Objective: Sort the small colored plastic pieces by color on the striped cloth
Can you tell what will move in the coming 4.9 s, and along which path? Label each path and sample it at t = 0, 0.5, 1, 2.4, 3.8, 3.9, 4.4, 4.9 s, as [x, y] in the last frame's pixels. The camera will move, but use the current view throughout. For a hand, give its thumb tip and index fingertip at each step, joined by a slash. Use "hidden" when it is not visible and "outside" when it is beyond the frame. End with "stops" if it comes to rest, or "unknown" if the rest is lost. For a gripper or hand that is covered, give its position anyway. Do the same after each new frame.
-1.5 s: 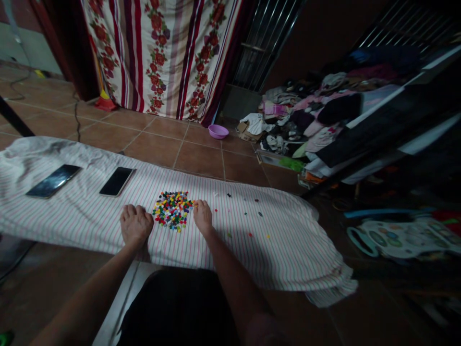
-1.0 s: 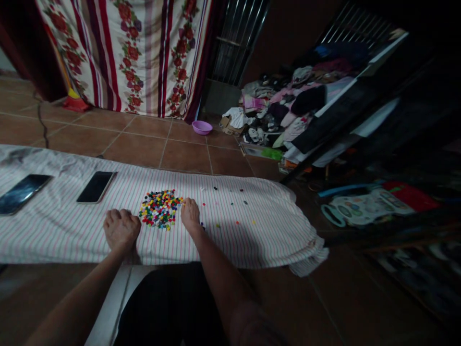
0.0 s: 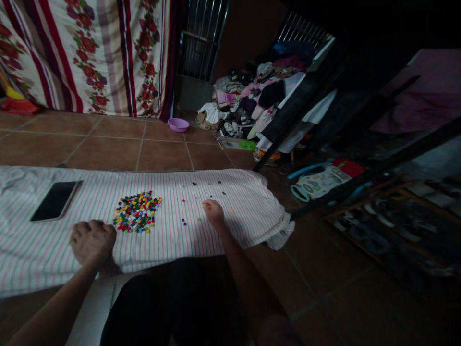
yellow plastic piece: [204, 203] [231, 207] stops
right hand: [206, 206]/[202, 205] [233, 210]/[229, 208] [233, 212]/[230, 209] [154, 233]/[158, 215] [143, 214]/[145, 203] [144, 212]/[146, 201] [141, 218]/[143, 204] [129, 221]/[132, 206]

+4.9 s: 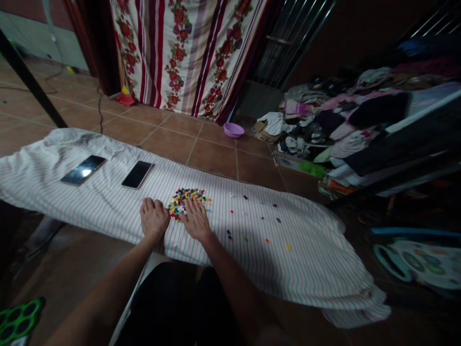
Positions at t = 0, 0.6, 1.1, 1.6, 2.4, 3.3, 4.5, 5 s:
right hand: [181, 213]/[185, 199] [174, 208]/[178, 195] [171, 209]/[177, 196] [186, 213]/[189, 200] [202, 232]/[200, 219] [186, 218]/[184, 219] [186, 220]/[184, 219] [186, 216]/[184, 216]

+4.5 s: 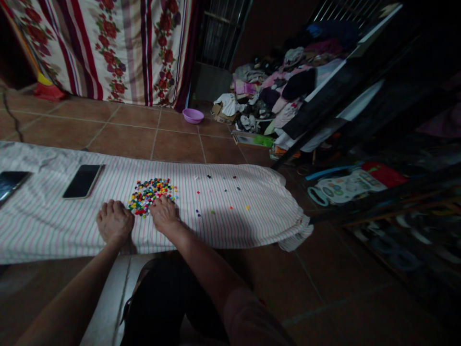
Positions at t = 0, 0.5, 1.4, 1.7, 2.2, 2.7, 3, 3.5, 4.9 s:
yellow plastic piece: hidden hidden hidden hidden hidden [195, 199] [226, 207] [240, 221] [256, 208]
right hand: [154, 213]/[152, 212] [153, 209]/[152, 209] [152, 207]/[151, 205] [154, 208]/[153, 207] [163, 207]/[162, 206] [197, 202]/[194, 201] [226, 205]/[223, 202] [239, 221]/[237, 219] [257, 209]/[253, 206]

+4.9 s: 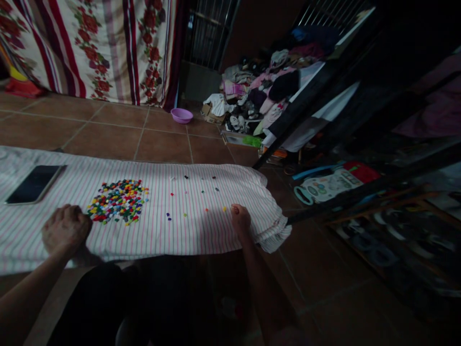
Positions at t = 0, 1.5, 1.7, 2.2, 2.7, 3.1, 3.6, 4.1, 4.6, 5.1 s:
yellow plastic piece: [233, 209] [233, 210] [233, 209] [232, 210] [233, 210] [233, 210] [233, 210] [233, 211] [233, 211] [224, 213]
right hand: [234, 209]/[232, 207] [234, 209]/[233, 208] [234, 208]/[233, 208] [234, 209]/[232, 207] [233, 209]/[232, 207] [234, 210]/[232, 206] [234, 212]/[232, 207] [234, 210]/[232, 208] [234, 212]/[233, 207] [223, 215]/[222, 211]

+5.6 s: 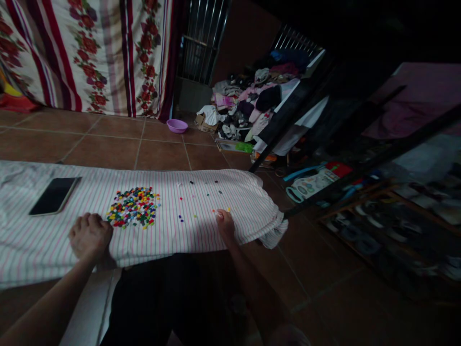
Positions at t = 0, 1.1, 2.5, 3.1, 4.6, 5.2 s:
yellow plastic piece: [218, 213] [231, 209] [224, 209] stops
right hand: [220, 217]/[217, 212] [232, 212]/[230, 209] [224, 212]/[222, 211] [225, 213]/[222, 210] [158, 227]/[153, 225] [154, 224]/[152, 222]

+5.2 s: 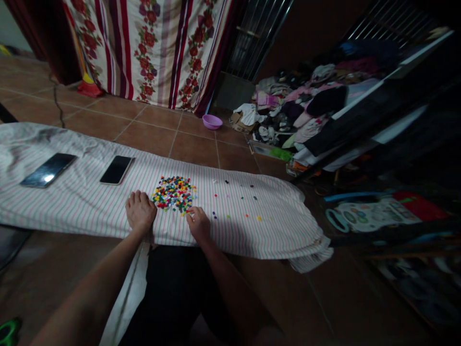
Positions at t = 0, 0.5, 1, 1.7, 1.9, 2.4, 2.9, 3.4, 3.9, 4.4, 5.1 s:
lime green plastic piece: [188, 212] [188, 213] [190, 211] [227, 214] [229, 216] [228, 216] [230, 215] [229, 217] [229, 217] [229, 217] hidden
small yellow-green plastic piece: hidden hidden hidden hidden hidden hidden hidden hidden [185, 213] [188, 209] [227, 211]
right hand: [189, 214]/[188, 212] [189, 215]/[187, 214] [191, 213]/[189, 214] [229, 217]/[224, 215] [229, 217]/[225, 215] [229, 219]/[225, 215] [232, 216]/[228, 214] [202, 214]/[197, 212] [186, 215]/[181, 211] [188, 214]/[185, 213] [230, 214]/[225, 211]

